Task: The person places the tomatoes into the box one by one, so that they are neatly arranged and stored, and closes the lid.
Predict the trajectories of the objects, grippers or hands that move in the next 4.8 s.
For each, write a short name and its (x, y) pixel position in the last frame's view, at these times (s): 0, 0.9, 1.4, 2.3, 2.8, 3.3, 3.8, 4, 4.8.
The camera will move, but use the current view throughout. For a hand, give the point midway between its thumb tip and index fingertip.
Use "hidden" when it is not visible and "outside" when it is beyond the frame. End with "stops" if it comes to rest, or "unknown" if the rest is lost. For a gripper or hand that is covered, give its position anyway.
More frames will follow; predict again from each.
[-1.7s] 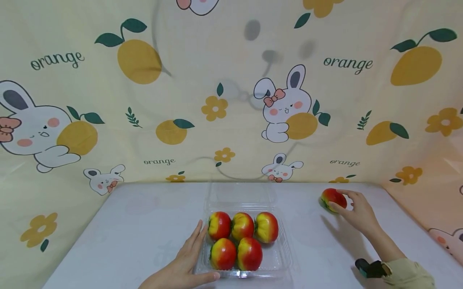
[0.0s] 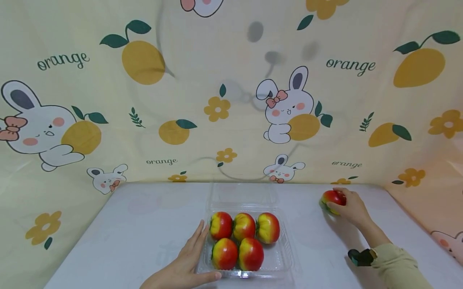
red and yellow tomato: (333, 201) (332, 204) (332, 202) (327, 200) (324, 200) (320, 203) (317, 204) (315, 205) (307, 211)
right hand: (335, 197) (333, 201) (331, 201) (326, 195) (323, 198) (320, 199) (317, 201) (316, 202) (309, 208)

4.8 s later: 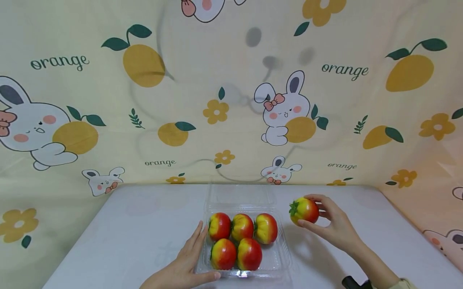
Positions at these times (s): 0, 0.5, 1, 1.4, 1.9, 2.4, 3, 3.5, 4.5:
red and yellow tomato: (305, 211) (300, 216) (293, 222) (287, 228) (281, 238) (278, 244) (275, 251) stops
right hand: (306, 209) (301, 214) (295, 220) (288, 226) (282, 236) (278, 242) (276, 245) (279, 248) (284, 221)

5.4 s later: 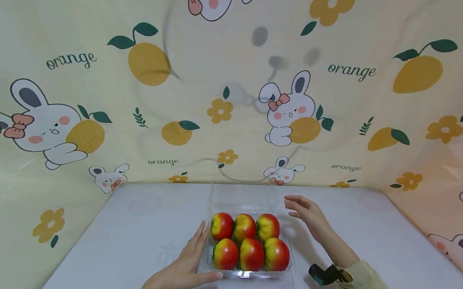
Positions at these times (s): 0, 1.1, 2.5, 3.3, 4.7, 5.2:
clear plastic box with hinged lid: (247, 232) (247, 232) (247, 230) (247, 222) stops
right hand: (290, 198) (284, 199) (280, 195) (279, 191) (282, 188) (288, 184)

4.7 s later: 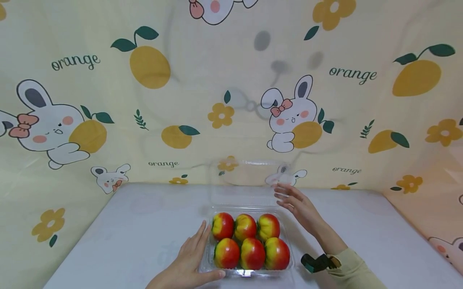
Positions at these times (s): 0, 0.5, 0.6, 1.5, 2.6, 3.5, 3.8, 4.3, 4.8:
clear plastic box with hinged lid: (248, 224) (249, 224) (249, 225) (250, 234) stops
right hand: (283, 190) (289, 186) (289, 186) (288, 195) (290, 202) (294, 209) (295, 217) (297, 227) (296, 235)

